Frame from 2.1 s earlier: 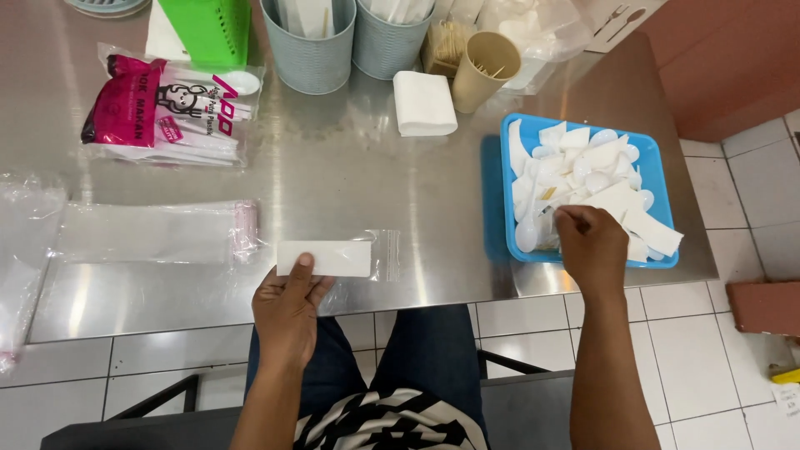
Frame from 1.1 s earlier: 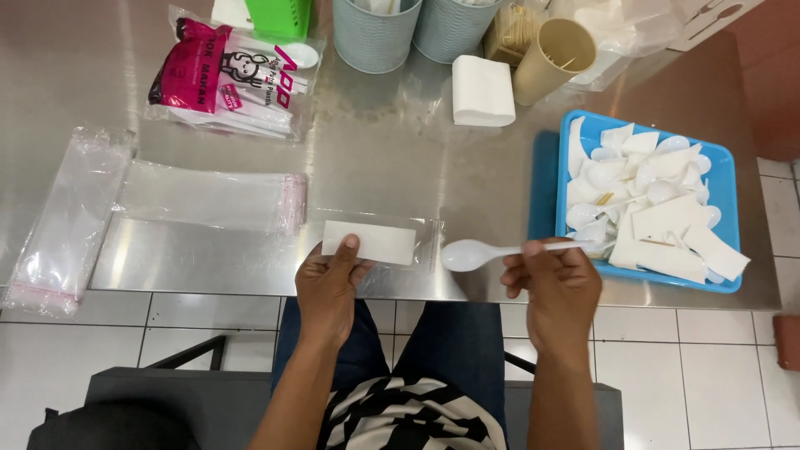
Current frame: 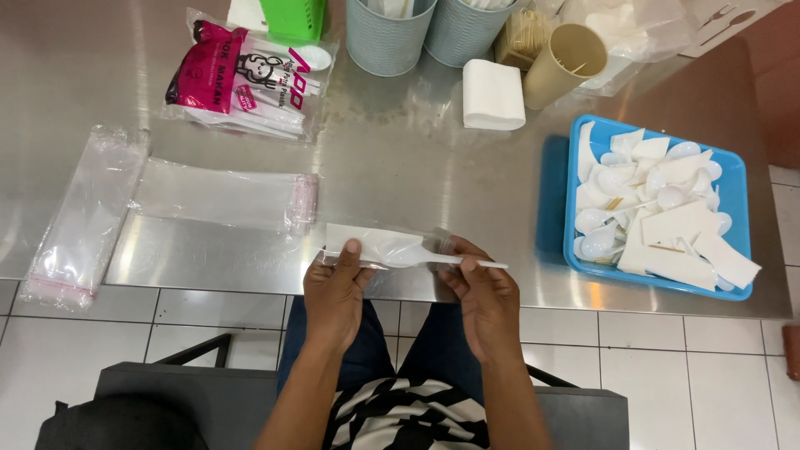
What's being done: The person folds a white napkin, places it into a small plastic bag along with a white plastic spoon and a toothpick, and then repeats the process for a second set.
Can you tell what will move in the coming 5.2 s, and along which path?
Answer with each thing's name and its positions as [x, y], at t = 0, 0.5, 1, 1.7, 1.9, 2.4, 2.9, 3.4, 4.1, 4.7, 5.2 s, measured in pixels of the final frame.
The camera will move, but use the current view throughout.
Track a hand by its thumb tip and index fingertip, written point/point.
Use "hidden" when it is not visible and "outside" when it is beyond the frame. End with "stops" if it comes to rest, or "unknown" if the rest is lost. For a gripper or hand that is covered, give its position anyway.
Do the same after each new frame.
small clear plastic bag with folded napkin: [379, 247] [419, 271] [410, 337] [424, 314] [425, 314] [429, 324] [431, 322] [425, 318] [432, 323] [431, 316] [424, 309]
white plastic spoon: [438, 257] [485, 251] [467, 281] [462, 277] [461, 276] [460, 263] [454, 265] [448, 260] [459, 283] [436, 320] [423, 329]
white plastic spoon: [438, 259] [485, 252] [469, 282] [464, 278] [465, 278] [475, 270] [546, 223] [627, 246] stops
left hand: [356, 241]/[362, 241] [301, 268]/[354, 234] [427, 302]/[462, 306] [441, 306]/[457, 282] [439, 304]/[456, 282] [434, 296]/[458, 291] [430, 303]/[455, 299] [423, 287]/[453, 298] [428, 287]/[463, 294] [422, 276]/[454, 283] [415, 275]/[447, 277]
right hand: [468, 258]/[455, 255] [509, 236]/[504, 243] [477, 263]/[469, 272] [494, 246]/[486, 240] [499, 243]/[491, 237] [512, 229]/[503, 218] [616, 181]/[605, 176] [684, 248]/[676, 237] [486, 230]/[487, 213] [460, 258]/[461, 256] [516, 253]/[509, 244]

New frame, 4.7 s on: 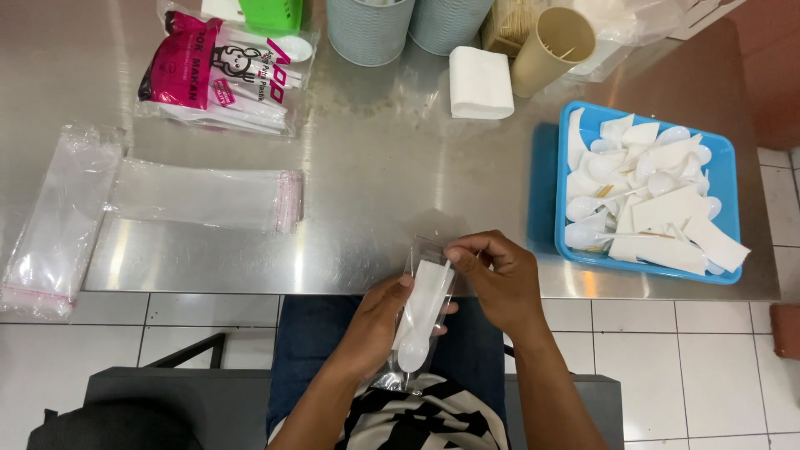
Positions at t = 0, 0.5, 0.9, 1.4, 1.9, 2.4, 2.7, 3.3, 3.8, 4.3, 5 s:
small clear plastic bag with folded napkin: [421, 312] [414, 306] [399, 285] [402, 284] [403, 285] [404, 286] [404, 284] [402, 283] [401, 288] stops
white plastic spoon: [426, 316] [413, 326] [398, 301] stops
wooden toothpick: hidden hidden hidden hidden hidden [607, 191] [608, 176] [439, 222] [427, 244] [417, 259] [412, 268]
left hand: [411, 273]/[444, 278] [404, 271]/[437, 272] [388, 251]/[416, 251] [394, 251]/[425, 255] [396, 253]/[427, 255] [396, 252]/[429, 257] [398, 251]/[431, 263] [397, 249]/[430, 260] [396, 247]/[429, 263] [394, 244]/[424, 269] [395, 238]/[422, 269]
right hand: [450, 252]/[450, 250] [506, 246]/[498, 237] [660, 227]/[648, 218] [599, 188]/[635, 196] [586, 192]/[620, 197] [620, 178]/[617, 189] [637, 158]/[636, 158] [456, 204]/[459, 193] [438, 218]/[444, 209] [429, 227]/[431, 232] [433, 244]/[426, 233]

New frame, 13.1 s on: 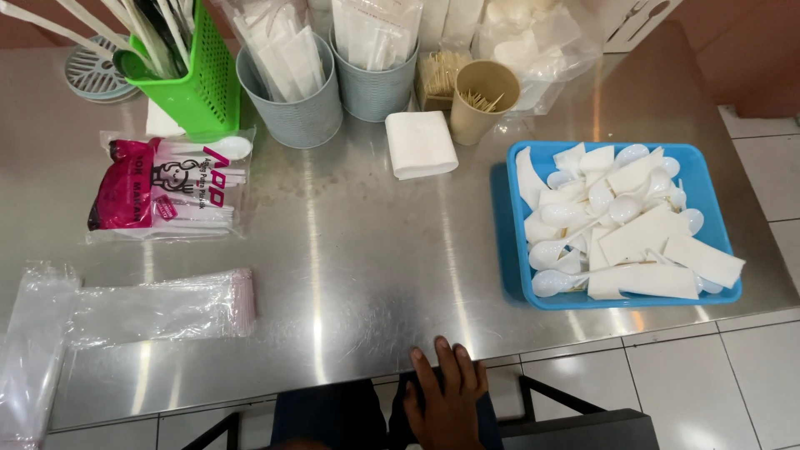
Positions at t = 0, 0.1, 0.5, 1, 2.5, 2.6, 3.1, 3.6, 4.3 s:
folded white napkin: [641, 234] [641, 234] [641, 234] [645, 232] [370, 333] [351, 330] [344, 340] [369, 339] [359, 351]
right hand: [407, 384]/[415, 351] [407, 388]/[415, 352] [558, 340]/[570, 320] [602, 256]/[621, 249] [441, 340]/[449, 312] [416, 384]/[416, 357] [402, 382]/[401, 354] [392, 368]/[391, 370] [403, 368]/[395, 373]

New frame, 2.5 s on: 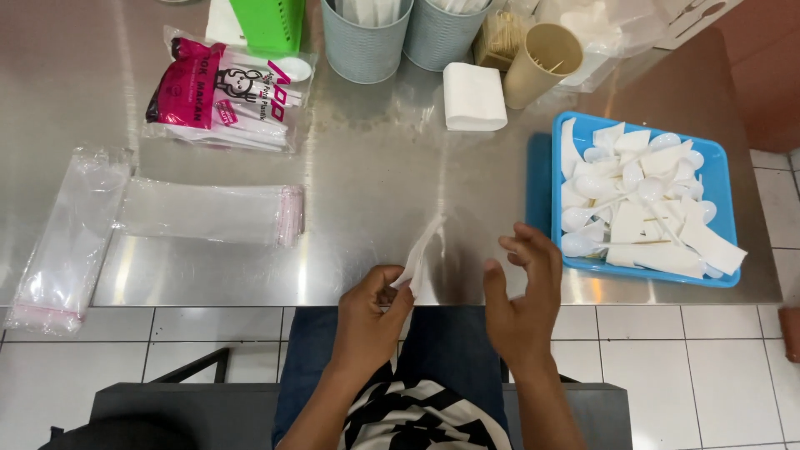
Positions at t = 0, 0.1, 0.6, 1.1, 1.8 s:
folded white napkin: [420, 252] [403, 248] [397, 254] [418, 258] [411, 266]
left hand: [411, 288]/[414, 276] [410, 286]/[413, 276] [407, 290]/[410, 276] [416, 297]/[417, 282] [428, 308]/[426, 291]
right hand: [487, 265]/[497, 242] [470, 293]/[469, 272] [443, 301]/[441, 279] [430, 292]/[427, 295] [441, 293]/[431, 297]

